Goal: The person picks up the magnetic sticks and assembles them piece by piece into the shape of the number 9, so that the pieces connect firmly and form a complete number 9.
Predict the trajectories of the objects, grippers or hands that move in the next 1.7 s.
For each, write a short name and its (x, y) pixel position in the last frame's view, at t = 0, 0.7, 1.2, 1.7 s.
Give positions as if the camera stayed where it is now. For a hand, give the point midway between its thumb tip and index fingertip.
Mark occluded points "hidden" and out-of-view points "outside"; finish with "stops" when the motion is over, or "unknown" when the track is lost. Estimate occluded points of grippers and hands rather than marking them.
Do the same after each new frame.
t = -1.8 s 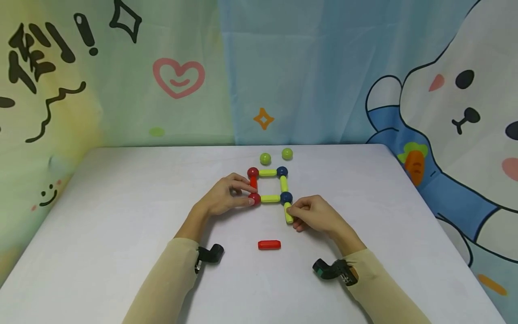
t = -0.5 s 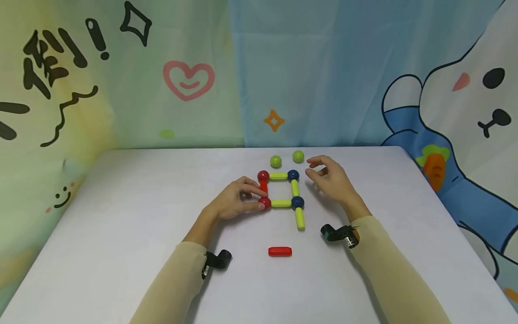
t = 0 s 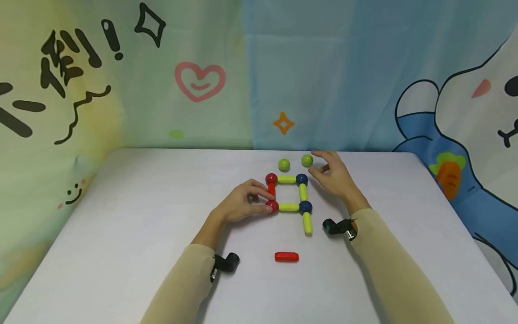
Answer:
green magnetic ball: (307, 160) (306, 161) (308, 163) (312, 171)
right hand: (316, 161) (312, 161) (310, 164) (315, 172)

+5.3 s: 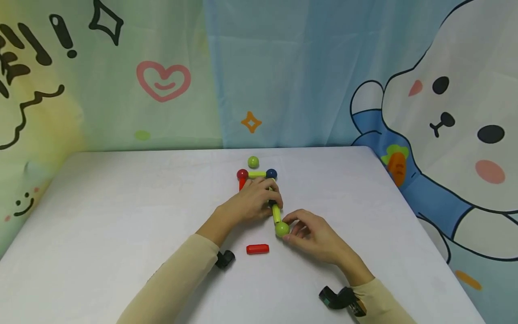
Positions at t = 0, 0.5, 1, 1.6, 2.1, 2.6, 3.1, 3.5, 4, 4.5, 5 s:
green magnetic ball: (253, 162) (253, 162) (253, 162) (253, 162) (253, 162) (253, 162) (254, 162) (253, 162) (250, 158) (248, 173) (243, 192)
left hand: (283, 209) (282, 209) (282, 208) (278, 196) (265, 166) (262, 157) (266, 158) (264, 161) (260, 156) (258, 174) (254, 193)

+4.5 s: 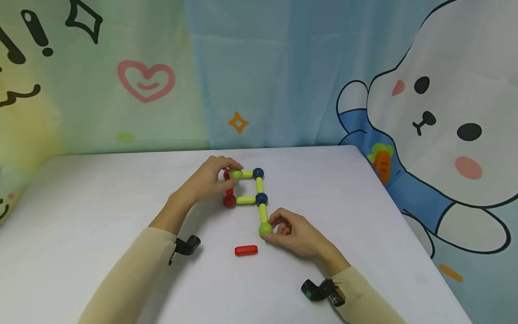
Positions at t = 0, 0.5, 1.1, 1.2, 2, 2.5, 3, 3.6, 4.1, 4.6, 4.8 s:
green magnetic ball: (236, 174) (230, 193) (225, 214) stops
red magnetic stick: (246, 250) (246, 250) (246, 250) (246, 250) (246, 250) (246, 250) (246, 250) (245, 249) (245, 249) (244, 239) (245, 234)
left hand: (246, 175) (242, 193) (236, 213) (236, 214) (239, 213) (241, 212) (250, 235) (249, 245) (251, 247) (250, 239) (250, 234)

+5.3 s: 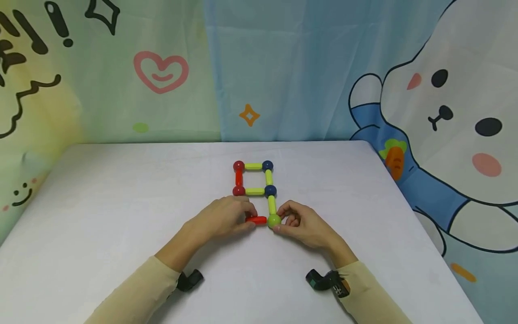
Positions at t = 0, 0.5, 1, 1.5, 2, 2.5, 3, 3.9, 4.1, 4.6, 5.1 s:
green magnetic ball: (238, 207) (238, 207) (238, 207) (238, 207) (237, 208) (236, 211) (237, 213) (239, 218) stops
left hand: (261, 221) (261, 219) (251, 212) (243, 208) (242, 208) (242, 211) (241, 212) (243, 215) (245, 218) stops
right hand: (282, 221) (282, 221) (282, 220) (282, 220) (279, 214) (267, 220) stops

